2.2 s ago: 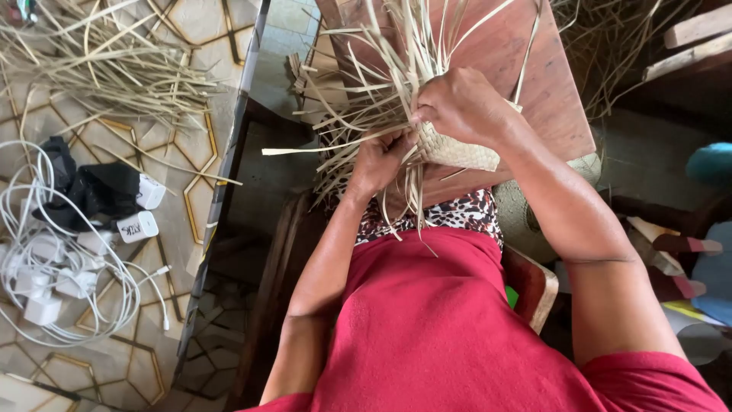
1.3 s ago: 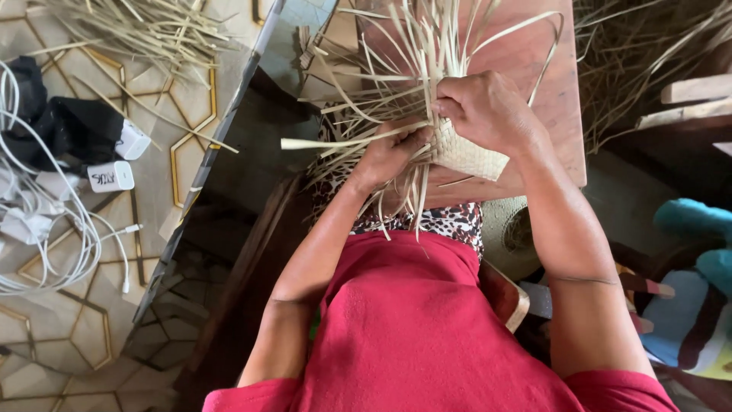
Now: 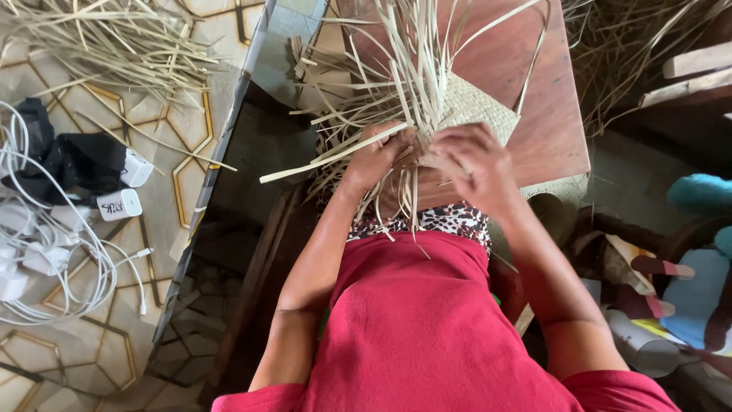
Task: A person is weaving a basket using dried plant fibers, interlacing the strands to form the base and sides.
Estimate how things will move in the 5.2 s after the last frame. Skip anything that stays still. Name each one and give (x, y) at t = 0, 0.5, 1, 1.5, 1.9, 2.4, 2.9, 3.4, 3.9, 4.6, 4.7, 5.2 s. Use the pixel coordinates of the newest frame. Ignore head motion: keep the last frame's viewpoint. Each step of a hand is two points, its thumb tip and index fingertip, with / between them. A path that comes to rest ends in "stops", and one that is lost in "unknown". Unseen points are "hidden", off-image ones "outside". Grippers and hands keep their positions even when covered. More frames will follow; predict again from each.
partly woven straw basket: (453, 118) (454, 114) (447, 128) (451, 132) (452, 135) (452, 136) (453, 137) (461, 126) (464, 128) (450, 146) stops
left hand: (414, 125)/(411, 138) (413, 132)/(415, 146) (415, 141)/(420, 129) (414, 144)/(419, 133) (415, 144)/(420, 136) (406, 144)/(413, 143) (413, 157)/(419, 140) (418, 147)/(420, 146) (423, 134)/(416, 150) (416, 149)/(420, 161) (416, 154)/(418, 161) (417, 150)/(416, 155)
right hand: (439, 151)/(433, 148) (419, 142)/(418, 142) (438, 114)/(445, 103) (442, 118)/(446, 103) (444, 119)/(449, 107) (448, 119)/(452, 106) (448, 118)/(452, 105) (441, 153)/(446, 147) (439, 168)/(433, 175) (430, 143)/(433, 129) (433, 137)/(433, 134) (435, 124)/(433, 125)

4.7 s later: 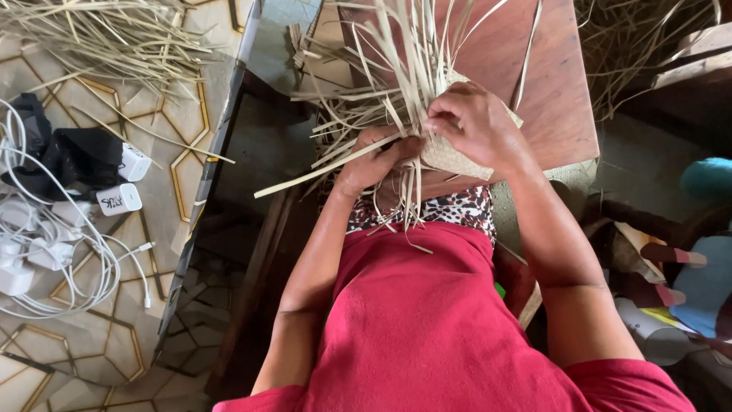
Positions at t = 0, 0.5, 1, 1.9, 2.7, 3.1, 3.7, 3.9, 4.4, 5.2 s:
left hand: (413, 144)/(416, 151) (415, 139)/(414, 144) (415, 141)/(421, 129) (413, 139)/(420, 127) (412, 138)/(419, 124) (407, 134)/(416, 135) (415, 141)/(419, 141) (413, 140)/(419, 140) (415, 143)/(416, 149) (416, 141)/(402, 159)
right hand: (431, 126)/(432, 122) (434, 112)/(431, 112) (433, 97)/(436, 101) (426, 101)/(437, 109) (412, 123)/(422, 113) (418, 114)/(419, 116) (422, 111)/(427, 119) (417, 123)/(427, 118) (428, 114)/(432, 118) (421, 116)/(421, 116)

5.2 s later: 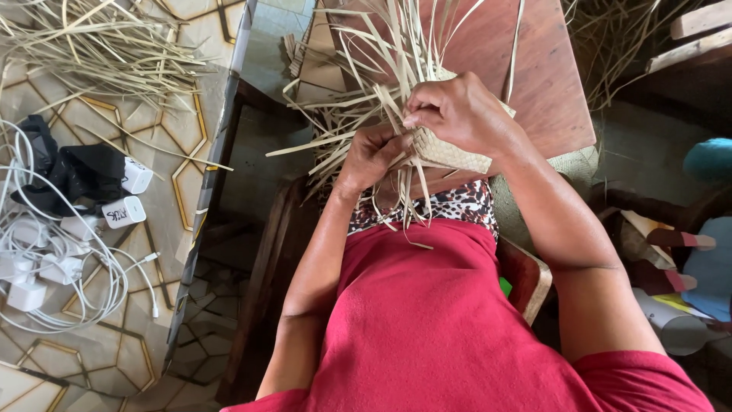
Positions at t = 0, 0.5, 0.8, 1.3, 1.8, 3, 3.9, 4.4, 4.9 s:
partly woven straw basket: (443, 135) (441, 136) (442, 137) (447, 137) (446, 136) (449, 135) (456, 129) (460, 131) (463, 145)
left hand: (410, 140)/(397, 158) (412, 139)/(408, 155) (411, 140)/(403, 157) (414, 144)/(423, 139) (415, 142)/(424, 138) (412, 152)/(418, 153) (416, 140)/(413, 156) (424, 145)/(423, 145) (433, 156)/(432, 153)
right hand: (412, 114)/(412, 114) (407, 114)/(407, 110) (407, 117)/(407, 109) (426, 126)/(442, 121) (422, 110)/(438, 115) (420, 122)/(421, 124) (430, 177)/(422, 175) (432, 184)/(421, 181) (453, 122)/(443, 120)

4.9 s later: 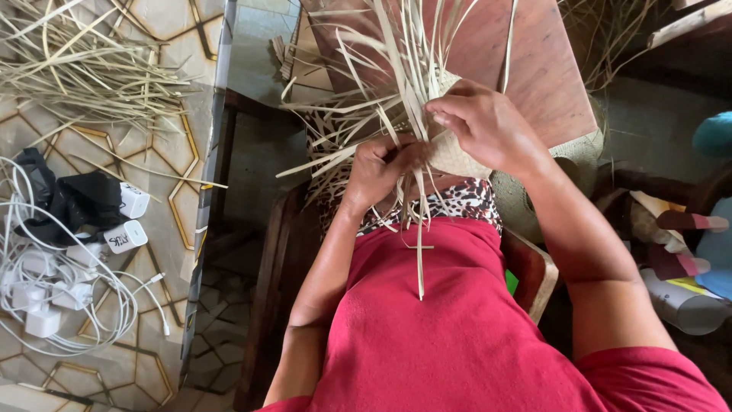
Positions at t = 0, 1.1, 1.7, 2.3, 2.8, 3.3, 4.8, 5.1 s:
partly woven straw basket: (451, 137) (448, 138) (445, 138) (444, 138) (449, 124) stops
left hand: (421, 151)/(420, 148) (414, 152)/(418, 140) (413, 153)/(415, 146) (411, 158)/(412, 150) (407, 154)/(406, 145) (407, 157)/(412, 143) (406, 151)/(401, 158) (395, 143)/(399, 153)
right hand: (438, 115)/(428, 113) (425, 111)/(432, 107) (419, 125)/(418, 127) (430, 129)/(433, 121) (439, 167)/(427, 169) (425, 154)/(419, 146) (380, 193)/(367, 190) (419, 176)/(416, 171)

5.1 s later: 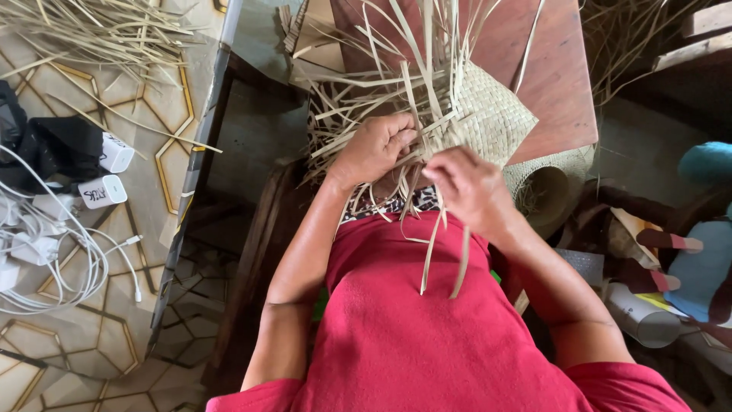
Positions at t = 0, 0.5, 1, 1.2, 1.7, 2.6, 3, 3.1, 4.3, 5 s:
left hand: (412, 133)/(413, 144) (415, 130)/(415, 140) (416, 133)/(424, 135) (416, 132)/(426, 135) (415, 136)/(423, 140) (417, 126)/(424, 132) (419, 122)/(426, 120) (405, 132)/(415, 121) (424, 134)/(424, 128) (423, 135)/(422, 102)
right hand: (431, 171)/(429, 164) (459, 143)/(461, 143) (461, 101)/(472, 110) (461, 105)/(471, 104) (460, 101)/(472, 98) (434, 179)/(432, 172) (461, 124)/(455, 105) (452, 130)/(439, 100) (461, 97)/(450, 97) (471, 115)/(477, 83)

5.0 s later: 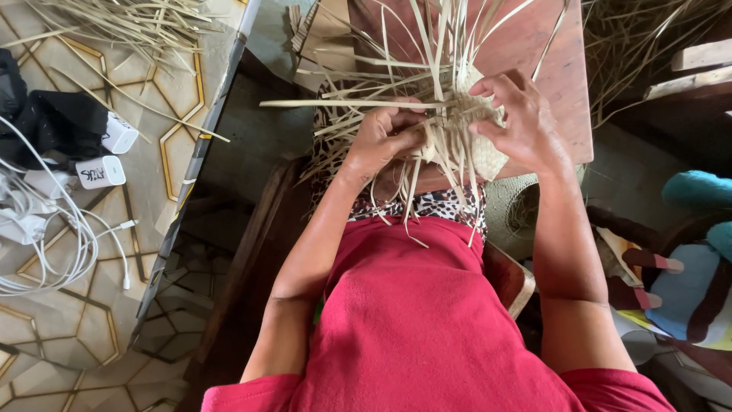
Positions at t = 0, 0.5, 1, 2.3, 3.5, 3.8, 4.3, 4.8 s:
partly woven straw basket: (462, 129) (457, 130) (456, 128) (466, 121) (459, 141) (461, 143) stops
left hand: (422, 138)/(422, 106) (412, 130)/(417, 108) (417, 133)/(423, 111) (424, 133)/(427, 125) (422, 140)/(426, 133) (424, 141)/(426, 135) (425, 150)/(434, 139) (424, 144)/(433, 135)
right hand: (469, 123)/(477, 92) (459, 118)/(455, 109) (471, 101)/(474, 87) (456, 142)/(458, 147) (460, 115)/(458, 105) (453, 122)/(457, 126) (465, 78)/(456, 92) (435, 122)/(444, 119)

